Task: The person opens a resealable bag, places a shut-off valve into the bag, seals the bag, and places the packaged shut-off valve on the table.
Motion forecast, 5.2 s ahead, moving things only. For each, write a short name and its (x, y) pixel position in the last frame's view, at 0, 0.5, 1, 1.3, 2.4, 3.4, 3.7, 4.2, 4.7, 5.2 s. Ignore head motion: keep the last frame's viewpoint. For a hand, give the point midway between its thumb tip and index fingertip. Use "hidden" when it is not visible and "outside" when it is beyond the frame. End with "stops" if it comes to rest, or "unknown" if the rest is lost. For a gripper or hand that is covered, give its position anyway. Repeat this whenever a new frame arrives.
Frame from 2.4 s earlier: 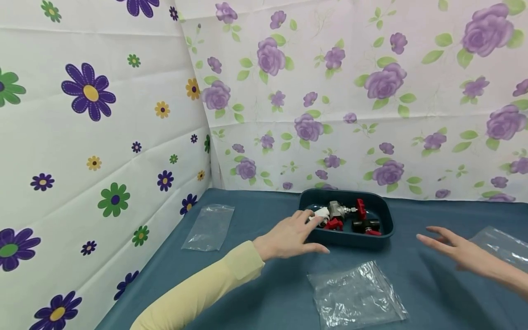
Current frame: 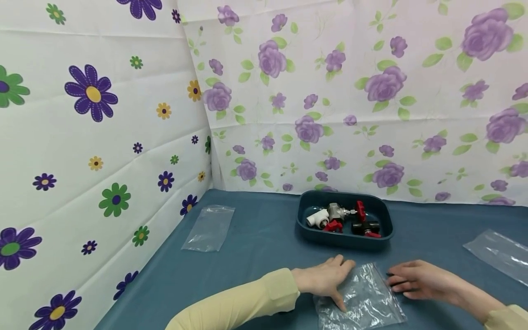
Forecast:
clear resealable plastic bag: (361, 299) (347, 287) (352, 270) (355, 267) (358, 256) (364, 247) (365, 247) (362, 243) (361, 242) (355, 244)
left hand: (348, 282) (346, 260) (339, 243) (338, 241) (360, 231) (361, 242) (365, 252) (356, 230) (341, 221) (340, 227)
right hand: (383, 270) (373, 265) (373, 254) (373, 249) (367, 225) (371, 214) (368, 209) (369, 212) (366, 214) (358, 212)

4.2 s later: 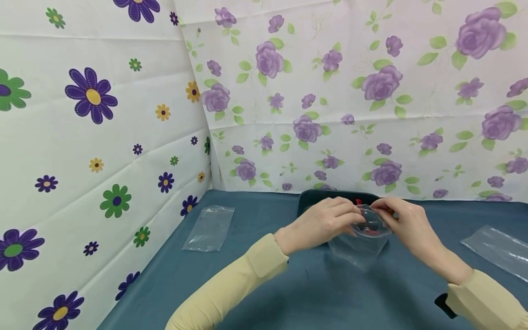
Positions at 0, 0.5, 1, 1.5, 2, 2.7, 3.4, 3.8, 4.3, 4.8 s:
clear resealable plastic bag: (360, 240) (359, 240) (353, 242) (347, 247) (349, 248) (347, 249) (345, 249) stops
metal shut-off valve with red handwheel: (358, 202) (358, 202) (358, 202) (358, 202) (358, 202) (341, 207) (341, 206) (336, 204) (331, 207) (335, 201)
left hand: (354, 228) (339, 219) (339, 225) (330, 227) (329, 231) (326, 232) (324, 233) (320, 234) stops
right hand: (367, 209) (364, 212) (356, 210) (359, 194) (354, 199) (350, 205) (351, 207) (345, 202) (333, 200) (338, 195)

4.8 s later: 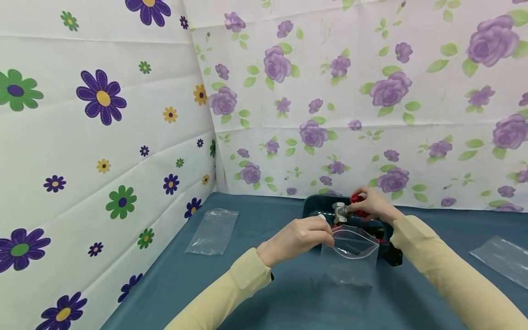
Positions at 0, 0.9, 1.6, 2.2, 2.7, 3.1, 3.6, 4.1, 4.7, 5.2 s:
clear resealable plastic bag: (350, 258) (358, 256) (356, 252) (357, 251) (361, 254) (363, 256) (364, 262) (363, 270) stops
metal shut-off valve with red handwheel: (347, 208) (366, 184) (368, 197) (373, 218) (373, 233) (371, 242) (370, 254) (367, 264) (370, 266) (370, 272)
left hand: (326, 241) (334, 239) (334, 234) (335, 232) (341, 237) (345, 239) (346, 249) (346, 259) stops
right hand: (344, 201) (368, 176) (376, 183) (373, 206) (367, 225) (361, 236) (361, 243) (360, 256) (358, 258) (365, 251)

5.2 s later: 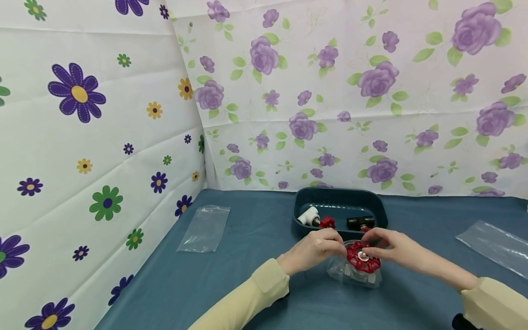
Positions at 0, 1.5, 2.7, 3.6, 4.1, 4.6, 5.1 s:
clear resealable plastic bag: (355, 264) (357, 255) (356, 242) (356, 242) (356, 244) (357, 250) (357, 251)
metal shut-off valve with red handwheel: (361, 263) (360, 255) (356, 248) (355, 248) (356, 249) (358, 256) (357, 256)
left hand: (339, 253) (343, 247) (337, 229) (336, 225) (332, 224) (336, 220) (333, 226)
right hand: (356, 242) (376, 242) (374, 226) (376, 231) (377, 228) (380, 231) (381, 233)

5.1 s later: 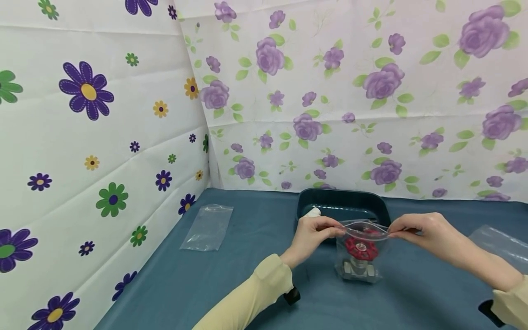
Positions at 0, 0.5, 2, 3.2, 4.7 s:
right hand: (385, 235) (387, 237) (346, 236) (345, 234) (353, 236)

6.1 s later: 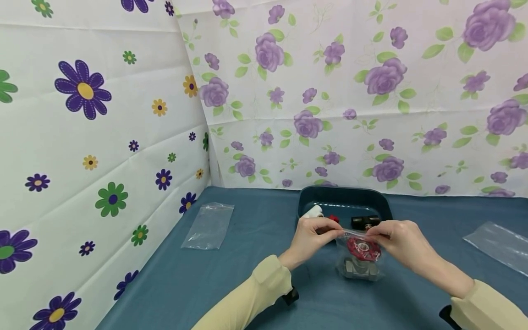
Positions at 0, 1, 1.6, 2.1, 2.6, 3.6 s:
right hand: (362, 236) (371, 236) (373, 238) (384, 236) (383, 237) (368, 231)

